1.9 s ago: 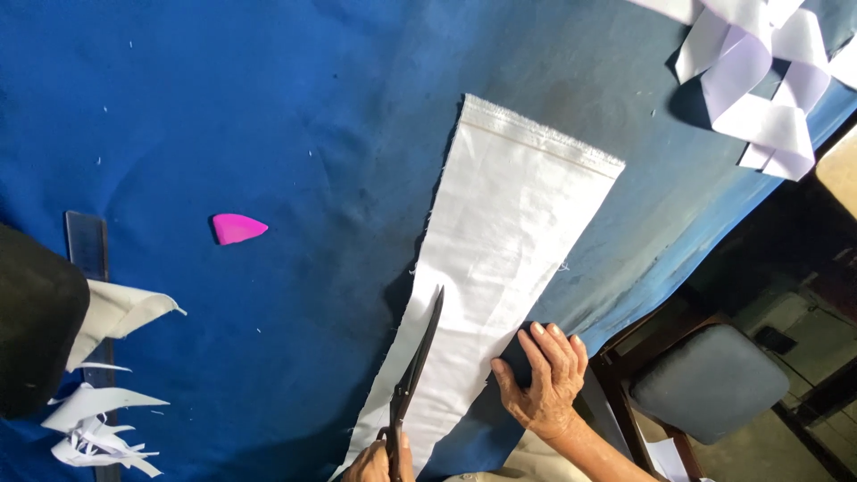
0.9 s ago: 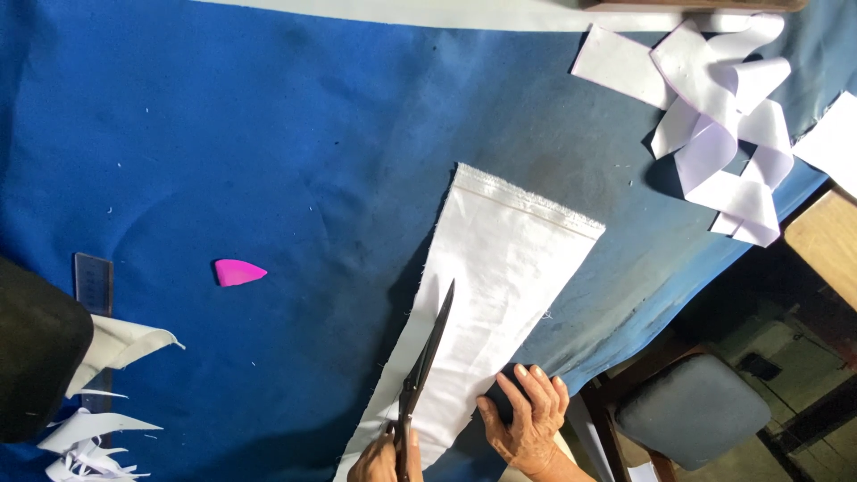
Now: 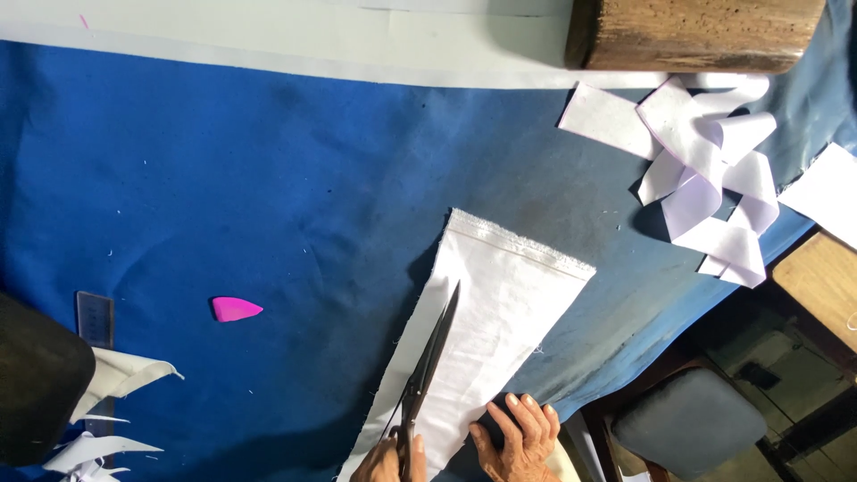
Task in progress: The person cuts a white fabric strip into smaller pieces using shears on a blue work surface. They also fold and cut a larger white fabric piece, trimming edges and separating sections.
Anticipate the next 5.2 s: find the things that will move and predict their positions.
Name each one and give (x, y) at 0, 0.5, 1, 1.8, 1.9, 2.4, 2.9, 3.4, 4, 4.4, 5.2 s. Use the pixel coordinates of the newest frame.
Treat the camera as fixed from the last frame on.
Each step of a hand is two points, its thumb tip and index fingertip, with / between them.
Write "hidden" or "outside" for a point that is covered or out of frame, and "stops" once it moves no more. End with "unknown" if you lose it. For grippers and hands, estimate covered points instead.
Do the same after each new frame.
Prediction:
large black shears: (414, 388) (423, 374) (433, 359) (406, 355) (324, 414) outside outside outside outside outside outside
long white fabric piece: (462, 351) (462, 351) (462, 351) (462, 351) (462, 351) (462, 351) (462, 351) (462, 351) (462, 351) (465, 371) (472, 369)
narrow tapered white fabric offcut: hidden hidden hidden (392, 332) (386, 350) (375, 407) (346, 345) hidden hidden hidden hidden
left hand: (423, 436)/(403, 444) (435, 427)/(417, 444) (443, 411)/(425, 423) (415, 412)/(403, 428) (363, 457)/(358, 477) outside outside outside outside outside outside
right hand: (473, 427)/(492, 405) (475, 424)/(492, 407) (476, 423)/(493, 408) (475, 424)/(492, 406) (477, 426)/(496, 407) (349, 393)/(354, 413) outside outside outside outside outside

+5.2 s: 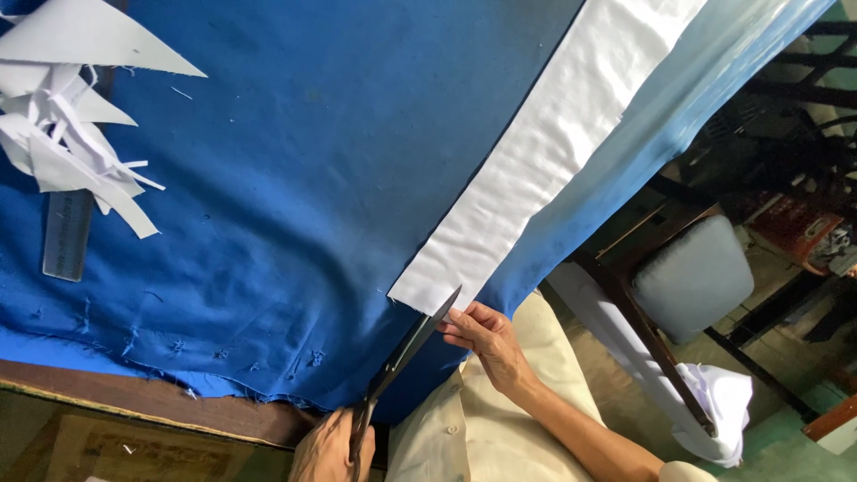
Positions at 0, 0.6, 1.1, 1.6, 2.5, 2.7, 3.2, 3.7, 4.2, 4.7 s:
large black shears: (394, 367) (394, 360) (394, 361) (392, 359) (402, 348) (402, 347) (413, 336) (416, 330) (426, 318) (442, 300)
long white fabric piece: (565, 114) (556, 128) (555, 129) (554, 127) (554, 127) (554, 125) (547, 124) (550, 113) (547, 114) (553, 108)
left hand: (367, 425)/(364, 414) (370, 411)/(369, 410) (372, 409)/(371, 404) (370, 403)/(365, 409) (385, 397)/(380, 392) (384, 394)/(381, 390) (397, 384)/(391, 379) (401, 375)/(396, 370) (416, 359)/(409, 366) (432, 344)/(425, 350)
right hand: (452, 311)/(451, 321) (451, 311)/(453, 321) (451, 310)/(448, 318) (451, 309)/(449, 318) (463, 303)/(458, 305) (463, 303)/(459, 306) (461, 305)/(455, 306) (459, 306)/(453, 307) (459, 305)/(455, 309) (496, 281)/(481, 288)

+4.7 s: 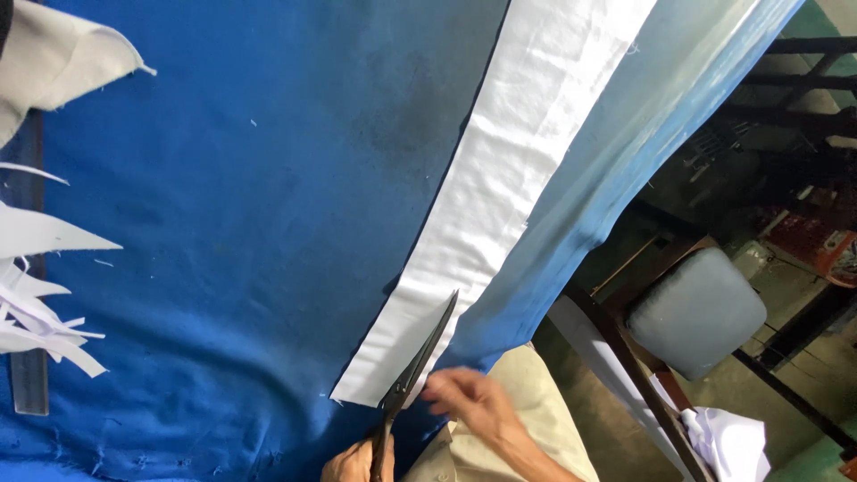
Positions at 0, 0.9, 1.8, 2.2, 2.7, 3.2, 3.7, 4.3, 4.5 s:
large black shears: (403, 386) (424, 364) (442, 331) (454, 312) (454, 312) (459, 301) (471, 277) (481, 264) (480, 260)
long white fabric piece: (482, 201) (489, 194) (495, 178) (496, 179) (502, 167) (507, 156) (511, 155) (514, 140) (515, 137)
left hand: (391, 435)/(387, 440) (420, 413)/(412, 422) (437, 380)/(428, 386) (449, 359)/(442, 361) (456, 360)/(442, 370) (459, 349)/(449, 373) (473, 322)/(462, 340) (492, 312)/(473, 326) (489, 308)/(477, 328)
right hand: (435, 381)/(426, 384) (492, 290)/(484, 290) (494, 283)/(483, 291) (491, 285)/(488, 298) (559, 205)/(537, 201) (562, 174)/(545, 183) (571, 156)/(555, 165) (605, 109)/(584, 117) (606, 106)/(589, 116)

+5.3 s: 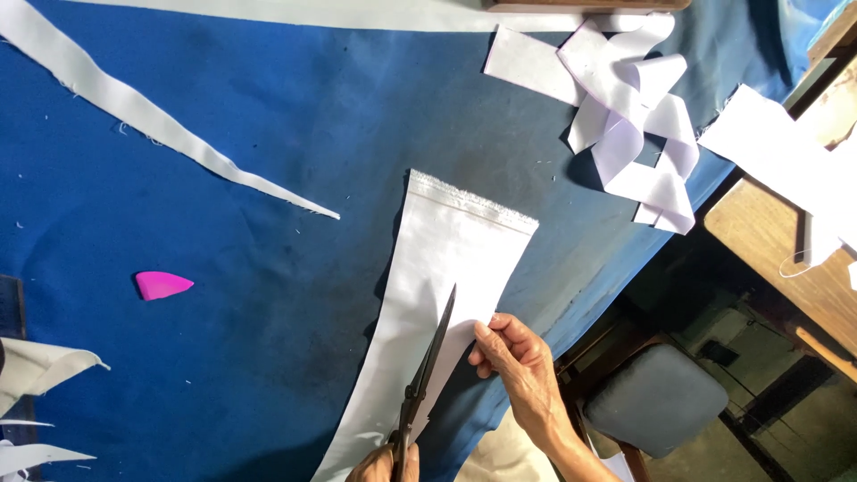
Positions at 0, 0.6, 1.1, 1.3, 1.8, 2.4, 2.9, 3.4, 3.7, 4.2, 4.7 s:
large black shears: (415, 391) (424, 373) (426, 372) (425, 371) (431, 354) (437, 341) (428, 395) outside outside outside outside
long white fabric piece: (404, 364) (404, 359) (405, 356) (404, 355) (405, 355) (403, 354) (398, 363) (398, 363) (398, 363) (429, 309) (432, 228)
wide white fabric offcut: hidden hidden hidden hidden hidden hidden (503, 295) (174, 340) (25, 429) stops
left hand: (413, 446)/(404, 458) (428, 428)/(414, 443) (417, 429)/(416, 432) (426, 422)/(416, 440) (429, 407)/(418, 425) (440, 396)/(427, 416) (420, 442)/(414, 456) outside outside outside outside
right hand: (482, 328)/(477, 332) (494, 307)/(484, 306) (494, 303)/(488, 306) (493, 303)/(486, 307) (493, 303)/(485, 310) (494, 302)/(487, 310) (532, 310)/(524, 321) unknown

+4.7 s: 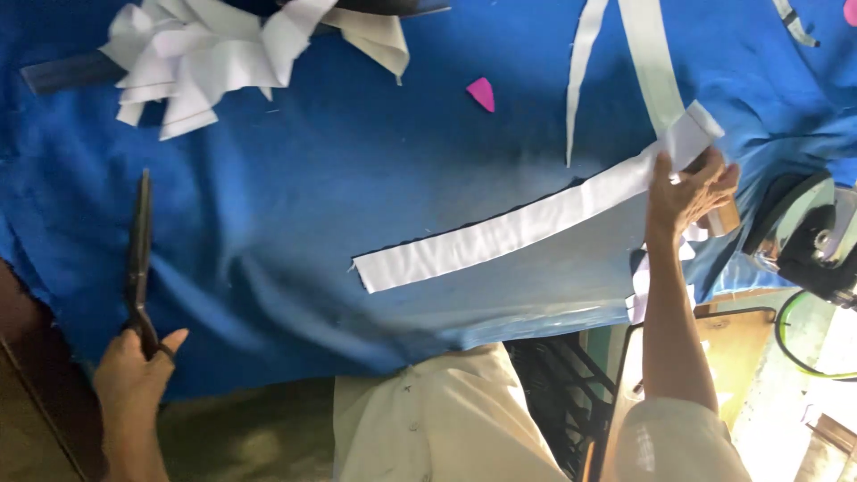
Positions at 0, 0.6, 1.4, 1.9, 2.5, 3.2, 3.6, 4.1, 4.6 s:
large black shears: (138, 278) (178, 275) (246, 323) (280, 319) (279, 319) (272, 320) (279, 320) (290, 315) (304, 312)
long white fabric piece: (549, 214) (535, 216) (535, 216) (483, 239) (468, 242) (456, 249) (450, 247) (443, 244) (443, 236)
left hand: (184, 333)/(158, 356) (192, 322)/(179, 350) (194, 356)/(175, 363) (244, 344)/(239, 340) (244, 345)/(236, 342) (236, 343)/(217, 350) (248, 345)/(236, 346) (261, 336)/(249, 340) (273, 337)/(262, 337)
right hand: (668, 154)/(694, 159) (332, 372)/(336, 330) (374, 314)/(361, 307) (375, 299)/(365, 291) (376, 299)/(364, 293) (374, 302)/(364, 294) (368, 302)/(360, 297) (368, 302)/(360, 298) (375, 304)/(368, 304)

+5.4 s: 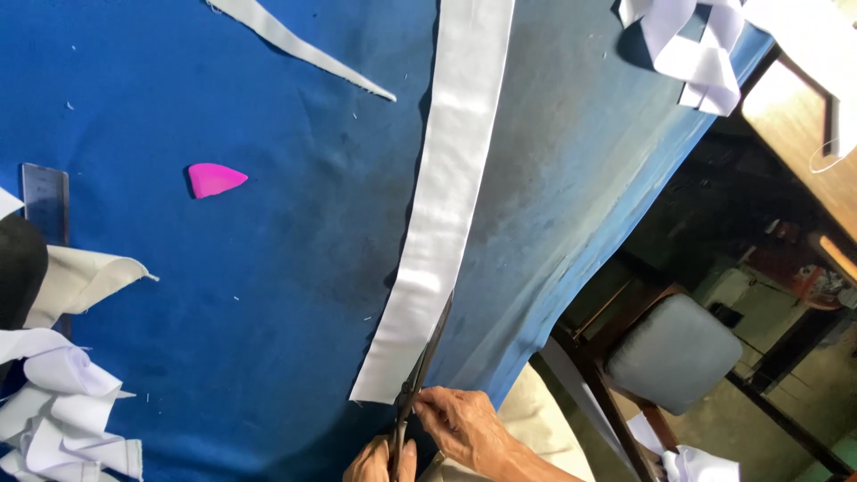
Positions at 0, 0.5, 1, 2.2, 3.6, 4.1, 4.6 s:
large black shears: (408, 392) (421, 373) (430, 356) (450, 300) (466, 258) (468, 255) (471, 273)
thin white fabric sliver: hidden (429, 380) (438, 359) hidden hidden hidden (484, 206)
left hand: (408, 442)/(403, 455) (423, 424)/(417, 436) (432, 406)/(430, 421) (457, 351)/(451, 371) (475, 312)/(466, 344) (478, 308)/(467, 338) (471, 321)/(458, 315)
right hand: (418, 407)/(417, 408) (433, 405)/(431, 404) (439, 395)/(434, 397) unknown

